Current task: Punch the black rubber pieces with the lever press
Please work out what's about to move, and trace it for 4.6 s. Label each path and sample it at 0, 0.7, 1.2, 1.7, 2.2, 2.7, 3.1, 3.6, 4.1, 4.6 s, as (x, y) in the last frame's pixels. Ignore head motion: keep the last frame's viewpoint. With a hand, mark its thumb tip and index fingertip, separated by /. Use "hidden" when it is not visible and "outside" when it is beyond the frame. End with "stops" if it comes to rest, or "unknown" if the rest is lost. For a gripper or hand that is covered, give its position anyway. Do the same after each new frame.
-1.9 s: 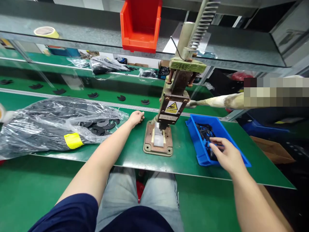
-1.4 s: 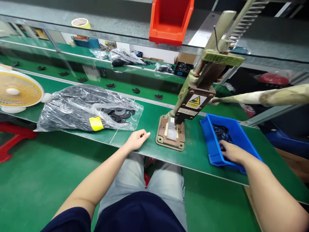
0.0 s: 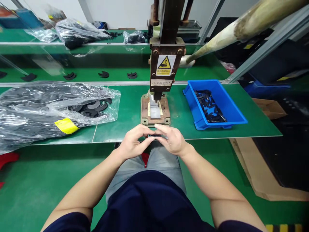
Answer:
press lever handle: (244, 29) (255, 39) (195, 93) (194, 91) (197, 94) (198, 93) (196, 90) (194, 89) stops
thin black strip: (155, 135) (155, 104) (152, 103) (155, 104) stops
black crescent rubber piece: hidden hidden hidden (104, 101) (138, 105) (153, 104) stops
black crescent rubber piece: hidden hidden hidden hidden hidden hidden hidden (107, 99) (112, 97) (114, 97)
left hand: (153, 139)/(155, 134) (149, 107)/(153, 106) (141, 105)/(143, 103) (104, 108)/(102, 104) (141, 100)/(135, 104) (157, 104)/(152, 103) (158, 105)/(154, 104) (105, 99)/(104, 98) (109, 101)/(107, 97) (112, 100)/(114, 93)

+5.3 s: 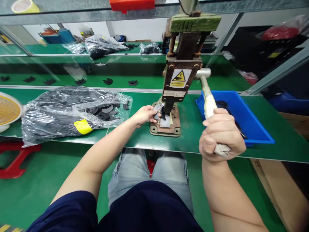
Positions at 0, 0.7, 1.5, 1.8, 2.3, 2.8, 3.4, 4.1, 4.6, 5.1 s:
press lever handle: (211, 108) (207, 108) (204, 104) (228, 85) (283, 42) stops
thin black strip: (165, 114) (165, 114) (165, 114) (162, 113) (162, 133) (163, 133) (158, 133) hidden hidden hidden
black crescent rubber piece: (163, 113) (163, 113) (163, 113) (161, 112) (161, 135) (156, 135) (154, 133) (150, 100) (147, 84) (147, 84)
black crescent rubber piece: (157, 111) (158, 112) (158, 114) (155, 116) (152, 133) (150, 132) (150, 134) (148, 101) (147, 84) (147, 84)
left hand: (160, 110)/(156, 112) (162, 111)/(156, 113) (163, 112)/(158, 114) (161, 111)/(153, 114) (162, 131)/(151, 133) (159, 128)/(149, 130) (156, 129)/(149, 130) (153, 91)/(150, 92) (143, 123)/(142, 121) (142, 122)/(142, 121)
right hand: (204, 136)/(208, 140) (206, 137)/(209, 140) (219, 133)/(217, 134) unknown

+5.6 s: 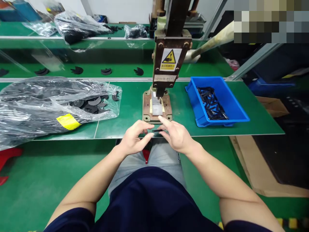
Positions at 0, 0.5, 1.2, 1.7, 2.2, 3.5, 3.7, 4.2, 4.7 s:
press lever handle: (232, 32) (232, 32) outside (204, 88) (202, 87) (205, 88) (206, 88) (202, 87) (201, 86)
thin black strip: (156, 130) (159, 131) (156, 102) stops
black crescent rubber piece: hidden hidden hidden hidden (114, 96) (154, 100) (155, 101) stops
left hand: (153, 135)/(155, 127) (157, 135)/(156, 134) (152, 101)/(151, 100) (155, 104)/(157, 104) (117, 95)/(113, 96) (159, 101)/(154, 100) (158, 101)/(155, 101) (117, 99)/(115, 99) unknown

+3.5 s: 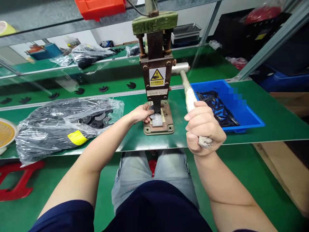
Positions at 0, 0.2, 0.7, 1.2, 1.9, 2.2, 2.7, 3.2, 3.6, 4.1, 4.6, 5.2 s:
press lever handle: (191, 100) (192, 100) (189, 99) (189, 98) (189, 100) (189, 100) (188, 100) (188, 100) (188, 99) (229, 19) (232, 29) (232, 29)
thin black strip: (156, 113) (156, 113) (156, 113) (156, 113) (156, 113) (156, 113) (156, 113) (156, 113) (156, 113) (152, 113) (153, 133) (151, 133)
black crescent rubber piece: (151, 111) (153, 112) (153, 112) (153, 112) (153, 112) (153, 112) (153, 112) (153, 112) (153, 112) (151, 113) (149, 135) (147, 133)
black crescent rubber piece: hidden hidden hidden hidden (130, 114) (140, 116) (149, 109) (150, 111) (150, 113) (147, 114) (145, 132) (142, 131)
left hand: (157, 111)/(152, 111) (157, 112)/(153, 111) (118, 113)/(116, 113) unknown
right hand: (187, 134)/(189, 135) (188, 133)/(190, 135) (184, 131)/(189, 133) (184, 131)/(191, 133) (184, 131)/(190, 134) (185, 131)/(190, 134) (185, 132)/(191, 134) (186, 132)/(191, 134) (186, 132)/(191, 135) (242, 40)/outside (146, 135)/(150, 130) (149, 136)/(148, 132)

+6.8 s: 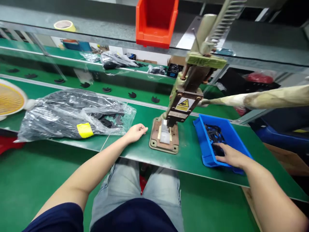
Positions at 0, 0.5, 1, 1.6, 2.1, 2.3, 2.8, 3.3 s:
press lever handle: (256, 99) (256, 99) (256, 99) (256, 99) (256, 99) (256, 99) (256, 99) (268, 101)
thin black strip: hidden hidden (223, 143) (165, 152) (160, 155) (159, 156) (167, 152) (166, 130)
left hand: (149, 128)/(145, 131) (143, 136)/(142, 138) (143, 138)/(141, 139) (158, 154)/(161, 146) (155, 156)/(157, 153) (154, 159)/(157, 155) (160, 152)/(163, 149) (161, 131)/(164, 130)
right hand: (213, 155)/(215, 145) (209, 145)/(215, 147) (225, 142)/(225, 141) (175, 151)/(174, 148) (163, 158)/(162, 153) (163, 159)/(161, 154) (167, 154)/(166, 149) unknown

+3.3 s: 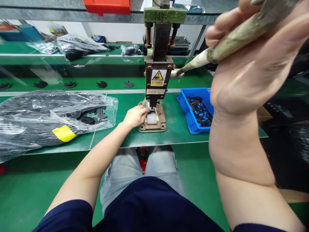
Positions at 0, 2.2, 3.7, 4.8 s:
press lever handle: (227, 46) (186, 101) hidden (186, 97)
black crescent rubber piece: hidden (136, 111) (150, 111) (149, 110)
left hand: (147, 113)/(150, 112) (138, 105)/(134, 107) (150, 110)/(149, 111) (114, 110)/(105, 111)

